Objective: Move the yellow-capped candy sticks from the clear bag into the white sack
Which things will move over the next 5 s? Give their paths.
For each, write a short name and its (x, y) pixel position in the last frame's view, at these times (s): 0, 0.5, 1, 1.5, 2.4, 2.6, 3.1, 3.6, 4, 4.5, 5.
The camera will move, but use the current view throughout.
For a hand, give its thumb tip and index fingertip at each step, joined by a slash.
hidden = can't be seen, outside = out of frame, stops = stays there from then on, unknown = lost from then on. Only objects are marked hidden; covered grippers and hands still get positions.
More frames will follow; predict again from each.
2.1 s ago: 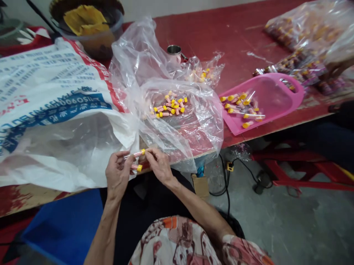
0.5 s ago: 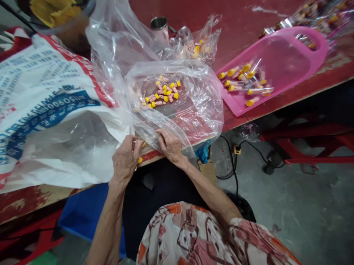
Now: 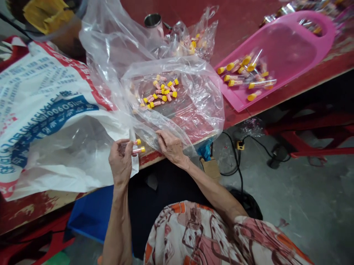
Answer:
bunch of yellow-capped candy tubes: (137, 146) (136, 145) (137, 147) (141, 149) (141, 150) (137, 149) (141, 149) (145, 149) (140, 151) (134, 154) (127, 157)
yellow-capped pink candy stick: hidden hidden hidden hidden hidden hidden hidden (181, 83) (160, 126) (147, 139) (145, 143)
left hand: (131, 141)/(129, 141) (138, 143)/(135, 141) (140, 143)/(136, 141) (140, 142)/(138, 142) (138, 142)/(138, 137) (134, 141)/(132, 136) (138, 142)/(141, 135) (138, 136)/(139, 132) (137, 142)/(136, 136) (135, 151)/(136, 143) (116, 150)/(117, 143)
right hand: (158, 135)/(153, 133) (158, 136)/(153, 133) (158, 136)/(153, 134) (159, 137)/(153, 134) (159, 136)/(153, 135) (159, 136)/(153, 133) (178, 94)/(171, 93) (180, 85)/(179, 83) (159, 131)/(159, 126) (148, 142)/(147, 138) (149, 144)/(145, 141)

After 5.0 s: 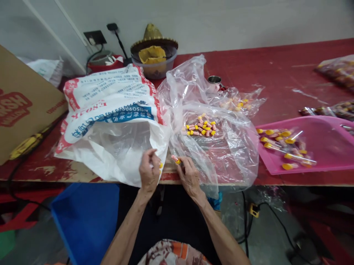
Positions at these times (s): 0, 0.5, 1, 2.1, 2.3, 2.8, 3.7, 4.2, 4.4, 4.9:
bunch of yellow-capped candy tubes: (159, 165) (144, 161) (144, 160) hidden hidden hidden hidden (166, 174) (163, 172) hidden
yellow-capped pink candy stick: (176, 160) (176, 160) (169, 162) (174, 164) (173, 165) (178, 163) (178, 164) (173, 160) (169, 156) (174, 159)
left hand: (154, 154)/(156, 150) (143, 145)/(143, 141) (145, 144)/(145, 141) (172, 162)/(173, 161) (171, 162)/(173, 160) (172, 158)/(173, 157) (173, 159)/(172, 159) (173, 154)/(169, 155) (166, 149)/(164, 153) (173, 155)/(172, 157)
right hand: (179, 162)/(176, 158) (178, 164)/(174, 159) (174, 165)/(170, 161) (186, 167)/(180, 158) stops

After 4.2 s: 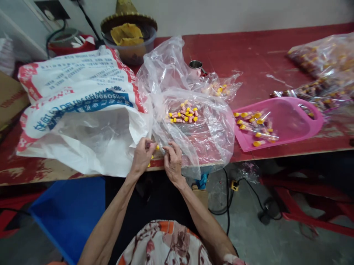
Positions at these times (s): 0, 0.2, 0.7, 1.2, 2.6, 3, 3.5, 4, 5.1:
left hand: (155, 142)/(152, 143) (147, 137)/(145, 141) (155, 143)/(154, 144) (150, 144)/(148, 146) (155, 142)/(154, 145) (159, 145)/(159, 144) (153, 147)/(155, 143) (159, 146)/(159, 144) (153, 144)/(154, 142)
right hand: (169, 152)/(162, 146) (169, 152)/(162, 146) (169, 150)/(165, 142) (165, 151)/(161, 143) (165, 150)/(162, 144) (164, 150)/(161, 146) (163, 150)/(161, 149) (165, 150)/(161, 145) (158, 155)/(159, 143)

